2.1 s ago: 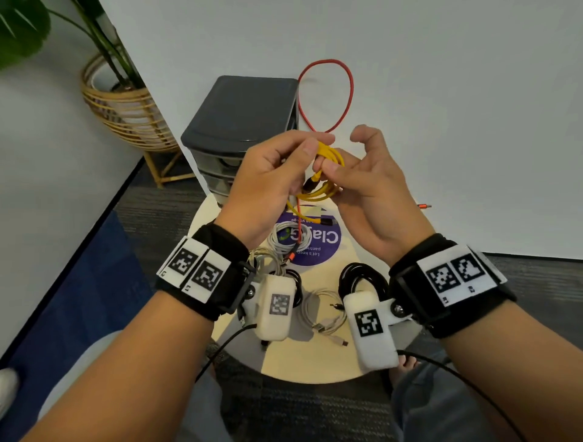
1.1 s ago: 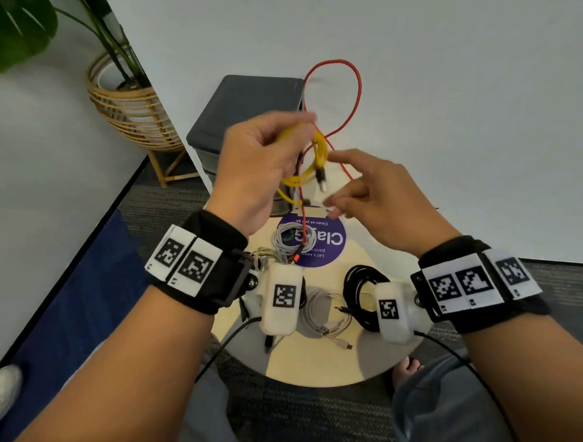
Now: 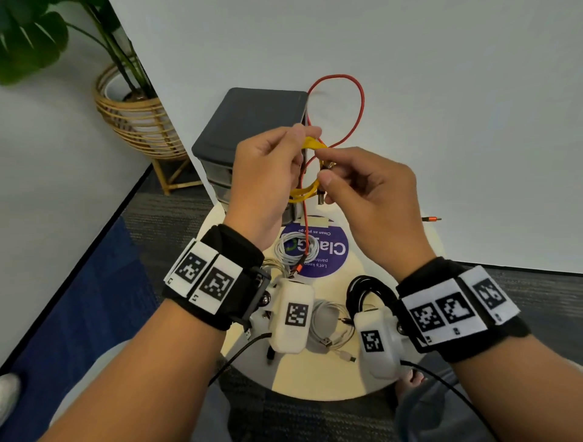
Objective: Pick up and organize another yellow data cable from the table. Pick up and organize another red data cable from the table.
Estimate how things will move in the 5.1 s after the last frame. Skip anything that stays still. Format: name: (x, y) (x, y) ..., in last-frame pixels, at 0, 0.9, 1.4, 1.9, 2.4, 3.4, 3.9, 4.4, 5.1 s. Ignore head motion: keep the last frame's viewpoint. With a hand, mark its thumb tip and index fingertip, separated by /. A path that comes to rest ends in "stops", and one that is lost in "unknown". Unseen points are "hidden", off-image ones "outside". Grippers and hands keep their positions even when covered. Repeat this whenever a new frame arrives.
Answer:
yellow data cable: (310, 171) (313, 172) (310, 170) (300, 164) (310, 175) (341, 194) (348, 243) (346, 251) (346, 251)
red data cable: (332, 146) (332, 146) (332, 146) (332, 146) (332, 146) (332, 146) (332, 146) (339, 138) outside
left hand: (298, 132)/(317, 132) (289, 133)/(315, 137) (286, 131)/(313, 137) (283, 126)/(305, 128) (296, 129)/(313, 141) (324, 191)/(329, 169) (320, 215)/(326, 207) (322, 189)/(333, 178) (372, 75)/(396, 99)
right hand: (324, 173)/(317, 152) (335, 181)/(323, 177) (326, 186)/(318, 188) (340, 169)/(335, 161) (327, 198)/(342, 212) (354, 183)/(350, 176) (359, 230)/(357, 229) (334, 124)/(332, 127) outside

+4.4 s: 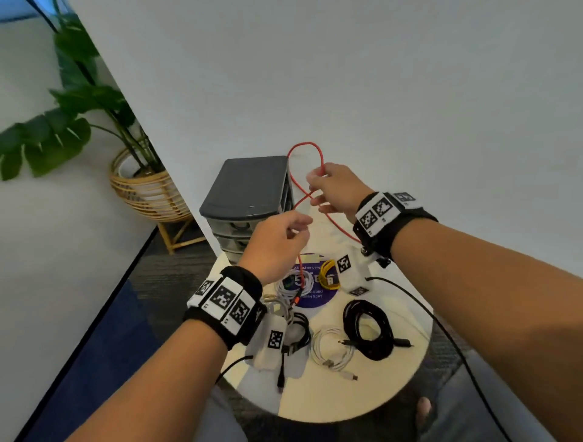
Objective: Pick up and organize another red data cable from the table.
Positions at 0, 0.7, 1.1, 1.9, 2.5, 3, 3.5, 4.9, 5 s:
red data cable: (314, 187) (319, 14) outside (258, 119) (215, 18) (185, 64) (208, 69) (276, 164) (282, 185)
left hand: (305, 228)/(314, 218) (320, 151)/(339, 162) (290, 91)/(329, 138) (174, 4)/(235, 17) outside outside outside (271, 131)/(314, 168) (276, 144)/(308, 181)
right hand: (309, 177)/(308, 179) outside outside/(374, 26) (270, 167)/(297, 181) outside/(291, 15) (200, 39)/(247, 74) (248, 147)/(276, 188) (265, 172)/(249, 122) (271, 170)/(285, 147)

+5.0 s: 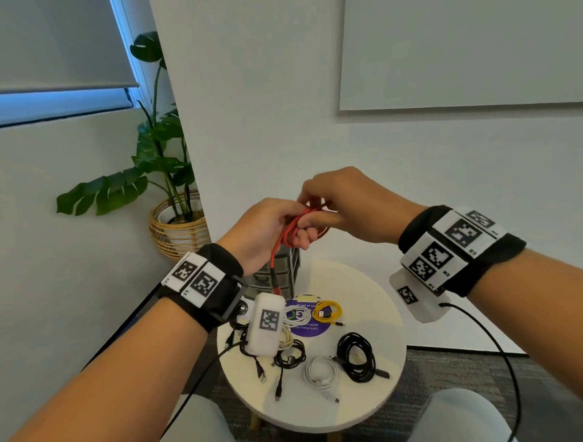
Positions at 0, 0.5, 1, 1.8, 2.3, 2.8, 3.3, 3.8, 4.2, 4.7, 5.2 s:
red data cable: (301, 226) (302, 236) (295, 224) (302, 228) (302, 247) (304, 230) (311, 229) (313, 217) (313, 226) (308, 223) (325, 261)
left hand: (299, 207)/(314, 225) (303, 213)/(304, 218) (293, 193)/(291, 206) (307, 201)/(302, 210) (313, 229)/(310, 231) (291, 217)/(303, 212) (294, 242)/(293, 241) (303, 214)/(293, 207) (313, 224)/(312, 203) (298, 218)/(303, 207) (322, 249)/(327, 240)
right hand: (296, 219)/(303, 209) (321, 215)/(316, 219) (307, 214)/(298, 215) (302, 237)/(303, 227) (304, 252)/(302, 239) (318, 222)/(314, 216) (329, 220)/(317, 219) (330, 214)/(324, 212) (341, 226)/(322, 221) (321, 257)/(320, 263) (334, 253)/(328, 250)

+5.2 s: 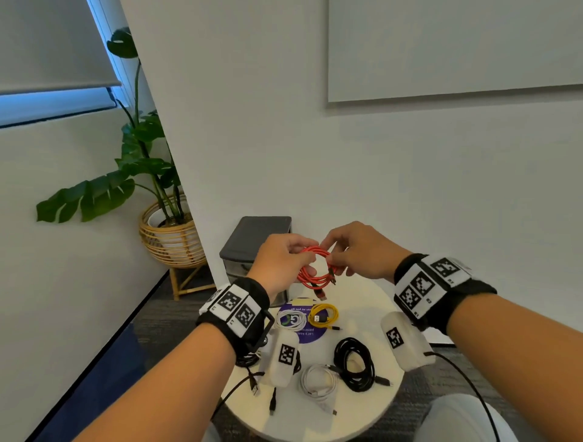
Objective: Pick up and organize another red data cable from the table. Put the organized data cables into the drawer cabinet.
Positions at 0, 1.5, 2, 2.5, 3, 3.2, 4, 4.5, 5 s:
red data cable: (315, 268) (354, 315) (336, 315) stops
translucent plastic drawer: (237, 268) (237, 268) (237, 268) (237, 268) (251, 269) (250, 270) (242, 281) (244, 286) (247, 287)
left hand: (314, 254)/(319, 243) (338, 327)/(335, 301) (290, 278)/(297, 272) (234, 270)/(234, 267) (249, 266)/(237, 269) (247, 266)/(233, 272) (229, 287)/(215, 284) (226, 287)/(217, 270) (214, 287)/(221, 260)
right hand: (327, 257)/(321, 254) (364, 302)/(360, 304) (305, 258)/(299, 254) (270, 254)/(258, 250) (269, 249)/(257, 249) (271, 249)/(257, 248) (267, 245)/(264, 251) (270, 248)/(260, 253) (308, 290)/(311, 298)

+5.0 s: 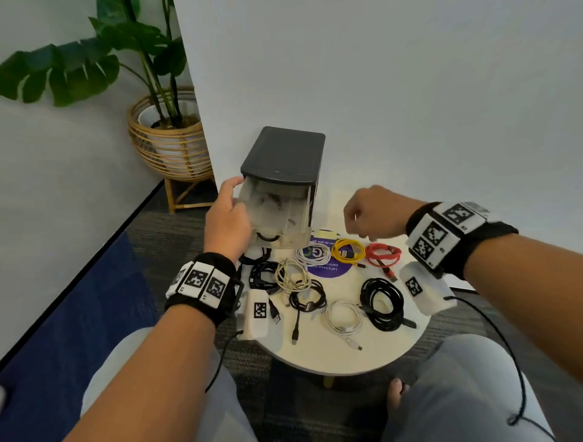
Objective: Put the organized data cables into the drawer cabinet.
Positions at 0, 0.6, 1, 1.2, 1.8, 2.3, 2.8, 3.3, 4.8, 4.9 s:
translucent plastic drawer: (276, 212) (277, 213) (277, 215) (279, 217) (283, 224) (283, 234) (283, 226) (284, 223) stops
thick black coiled cable: (382, 303) (383, 305) (377, 240) (330, 188) (278, 213) (266, 211) (260, 191) (257, 186) (252, 182) (272, 184)
left hand: (237, 207)/(246, 176) (235, 205)/(247, 179) (237, 203)/(248, 178) (241, 196)/(249, 178) (253, 191)/(253, 180) (256, 197)/(254, 182) (255, 196)/(257, 179) (259, 194)/(262, 178) (250, 203)/(267, 179) (251, 198)/(267, 180)
right hand: (350, 224)/(352, 233) (378, 290)/(376, 277) (384, 228)/(387, 225) (347, 185)/(351, 186) (289, 172)/(293, 172) (270, 219)/(258, 214) (274, 187)/(273, 189) (269, 188)/(274, 187) (283, 194)/(271, 194) (292, 187)/(281, 195)

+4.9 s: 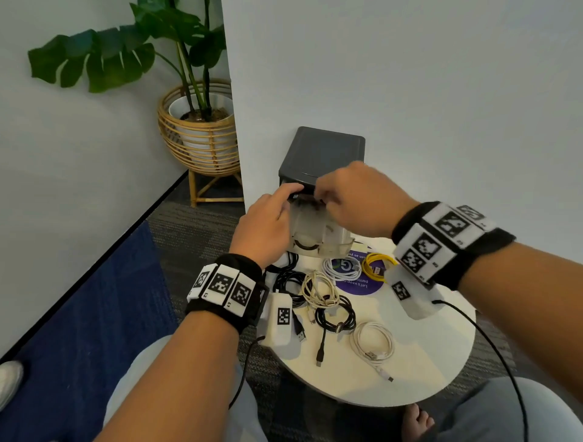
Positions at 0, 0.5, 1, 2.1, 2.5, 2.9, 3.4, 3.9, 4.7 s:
black coiled USB cable: (335, 314) (335, 315) (363, 309) (311, 209) (302, 211) (294, 204) (306, 210) stops
black coiled USB cable: (290, 287) (290, 287) (290, 287) (290, 287) (290, 287) (290, 287) (290, 287) (302, 295) (310, 297)
left hand: (284, 205)/(303, 185) (291, 201)/(299, 183) (290, 202)/(299, 182) (278, 193)/(298, 184) (280, 190)/(297, 182) (294, 210)/(295, 180) stops
right hand: (332, 197)/(317, 204) (343, 312)/(349, 302) (368, 295)/(374, 287) (318, 200)/(330, 205) (309, 223)/(299, 216) (301, 222)/(290, 220) (310, 283)/(307, 293) (312, 285)/(312, 273) (314, 279)/(316, 280)

